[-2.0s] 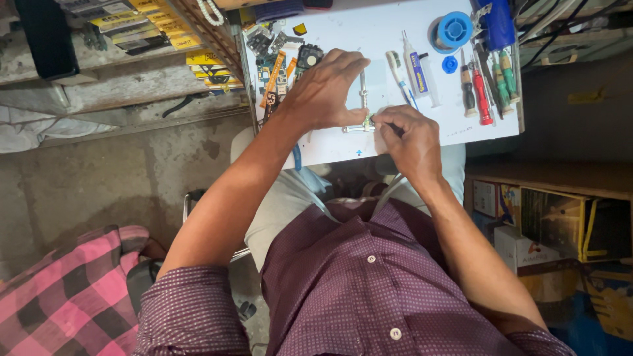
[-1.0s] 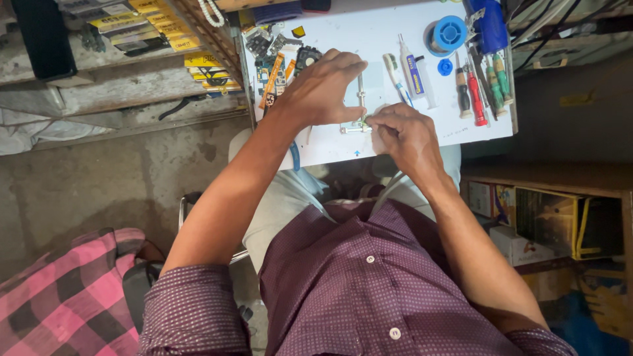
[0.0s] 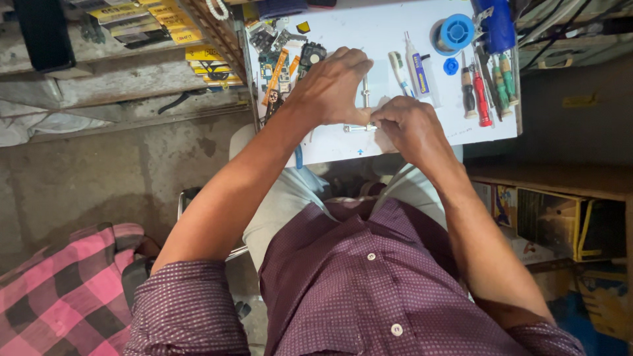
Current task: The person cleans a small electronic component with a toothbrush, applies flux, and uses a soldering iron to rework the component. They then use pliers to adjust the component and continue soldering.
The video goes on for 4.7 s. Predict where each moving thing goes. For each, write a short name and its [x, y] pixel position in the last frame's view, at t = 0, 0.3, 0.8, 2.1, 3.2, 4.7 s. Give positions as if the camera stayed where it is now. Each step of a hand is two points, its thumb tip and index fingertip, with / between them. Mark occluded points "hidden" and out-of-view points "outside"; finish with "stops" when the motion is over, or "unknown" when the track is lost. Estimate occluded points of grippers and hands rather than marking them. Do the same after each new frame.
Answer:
small green circuit board: [370, 124] [370, 122] [366, 119] [371, 105] stops
left hand: [369, 114]/[366, 64] [369, 113]/[366, 62] [363, 109]/[365, 54] [337, 90]/[332, 83] [319, 122]/[313, 105] [325, 126]/[317, 126]
right hand: [384, 123]/[375, 114] [383, 119]/[373, 110] [383, 120]/[373, 109] [455, 107]/[457, 100] [443, 116]/[442, 117] [425, 93]/[429, 88]

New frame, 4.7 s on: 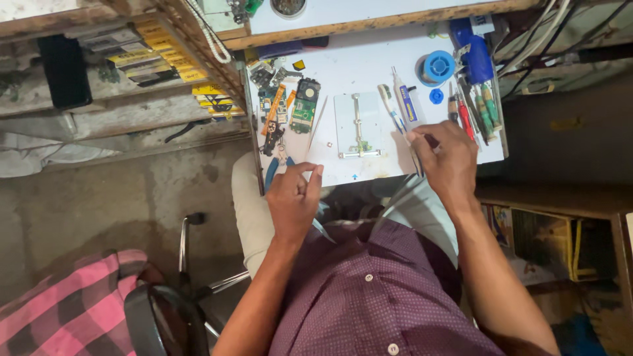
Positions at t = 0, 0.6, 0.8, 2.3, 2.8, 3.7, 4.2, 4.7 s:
blue and white toothbrush: [403, 131] [406, 122] [411, 126] [386, 178] [381, 185] [403, 152] [410, 166] [410, 166]
left hand: [319, 169]/[312, 169] [314, 172]/[305, 175] [311, 171]/[304, 172] [353, 163]/[350, 149] [353, 161]/[351, 151] [342, 147]/[342, 140] [353, 148]/[355, 121] [352, 146]/[359, 106]
right hand: [413, 137]/[416, 131] [400, 124]/[409, 115] [406, 125]/[415, 119] [382, 186]/[384, 161] [377, 193]/[379, 167] [405, 155]/[403, 139] [375, 148]/[371, 134] [373, 151]/[368, 136]

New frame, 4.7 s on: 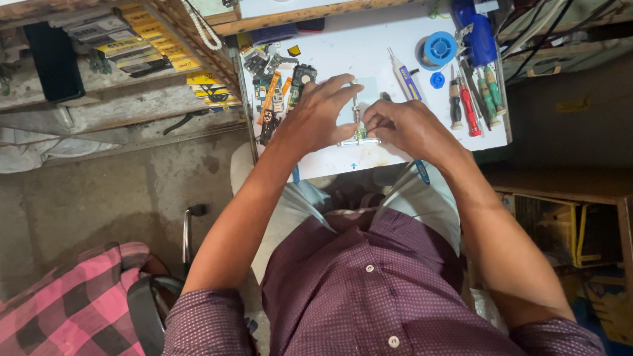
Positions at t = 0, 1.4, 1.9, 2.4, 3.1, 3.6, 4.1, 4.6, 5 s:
small green circuit board: [363, 133] [365, 133] [369, 132] [372, 133] [372, 135] [372, 136] [386, 117] [385, 121] [384, 123]
left hand: [352, 130]/[358, 88] [357, 130]/[360, 80] [360, 133]/[362, 70] [361, 133]/[366, 84] [360, 136]/[359, 87] [363, 138]/[362, 68] [376, 124]/[373, 114] [375, 128]/[372, 123] [374, 130]/[373, 123]
right hand: [373, 134]/[367, 119] [373, 134]/[370, 121] [382, 134]/[376, 117] [385, 133]/[381, 110] [383, 135]/[380, 117] [384, 138]/[380, 120] [399, 119]/[409, 92] [395, 123]/[406, 98] [395, 124]/[402, 99]

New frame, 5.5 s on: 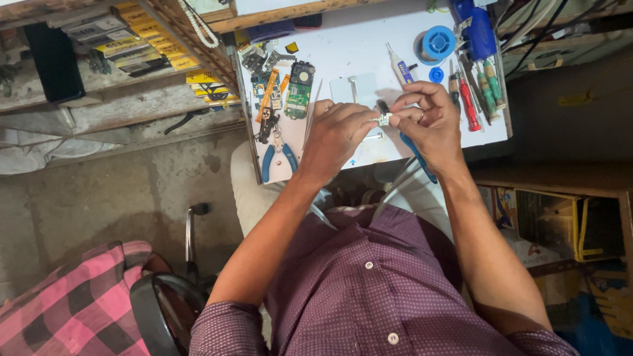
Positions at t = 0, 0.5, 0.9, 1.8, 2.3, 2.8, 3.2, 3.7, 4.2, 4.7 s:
left hand: [376, 127]/[376, 115] [378, 128]/[376, 115] [382, 128]/[378, 118] [381, 124]/[377, 115] [378, 123]/[378, 111] [378, 120]/[380, 115] [373, 118]/[378, 115] [370, 114]/[374, 115] [368, 116]/[372, 117] [360, 112]/[353, 94]
right hand: [393, 121]/[405, 87] [395, 120]/[404, 92] [399, 112]/[406, 90] [395, 113]/[403, 93] [394, 118]/[402, 97] [396, 108]/[403, 92] [395, 111]/[399, 98] [387, 121]/[387, 110] [387, 122]/[386, 111] [395, 118]/[395, 111]

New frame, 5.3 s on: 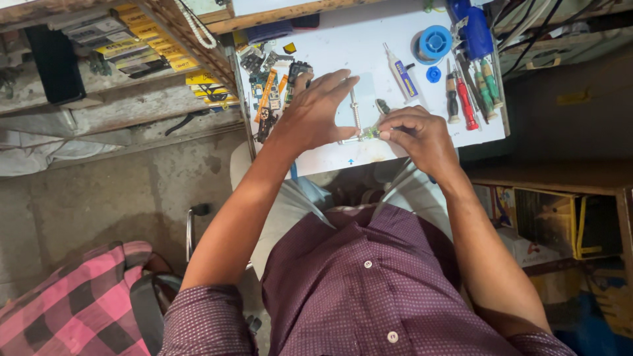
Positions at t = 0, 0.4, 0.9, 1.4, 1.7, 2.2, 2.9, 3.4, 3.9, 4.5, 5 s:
metal circuit board holder with clamp rails: [355, 108] [355, 108] [355, 108] [355, 108] [355, 108] [355, 108] [355, 108] [355, 108] [355, 108] [355, 108] [344, 151]
left hand: [355, 135]/[353, 78] [356, 135]/[358, 74] [357, 133]/[358, 65] [359, 133]/[359, 63] [358, 131]/[359, 63] [358, 130]/[360, 62] [362, 129]/[361, 60] [359, 128]/[365, 64] [358, 128]/[365, 65] [360, 127]/[366, 66] [332, 104]/[351, 72]
right hand: [383, 137]/[381, 127] [380, 138]/[378, 127] [379, 138]/[379, 127] [380, 135]/[380, 124] [382, 131]/[381, 121] [383, 128]/[381, 121] [378, 134]/[377, 124] [378, 133]/[379, 124] [383, 127]/[379, 122] [381, 130]/[379, 123] [381, 123]/[378, 117]

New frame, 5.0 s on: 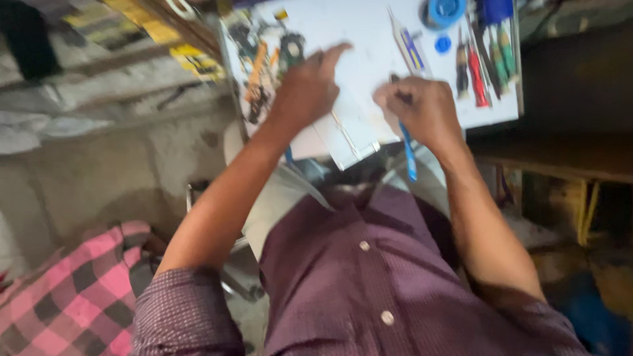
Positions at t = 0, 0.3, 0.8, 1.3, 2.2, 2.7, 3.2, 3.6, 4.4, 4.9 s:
metal circuit board holder with clamp rails: [342, 131] [341, 126] [344, 99] [344, 82] stops
left hand: [330, 76]/[351, 39] [338, 72]/[358, 30] [352, 38]/[370, 10] [340, 136]/[340, 120] [339, 106]/[346, 97] [342, 105]/[348, 95] [346, 102]/[353, 91] [349, 108]/[359, 94] stops
right hand: [384, 97]/[381, 90] [380, 96]/[379, 91] [369, 131]/[368, 119] [362, 119]/[366, 104] [408, 151]/[408, 146] [427, 161]/[425, 162] [423, 162]/[417, 167] [423, 166]/[420, 171] [414, 176]/[410, 177] [412, 177]/[408, 179]

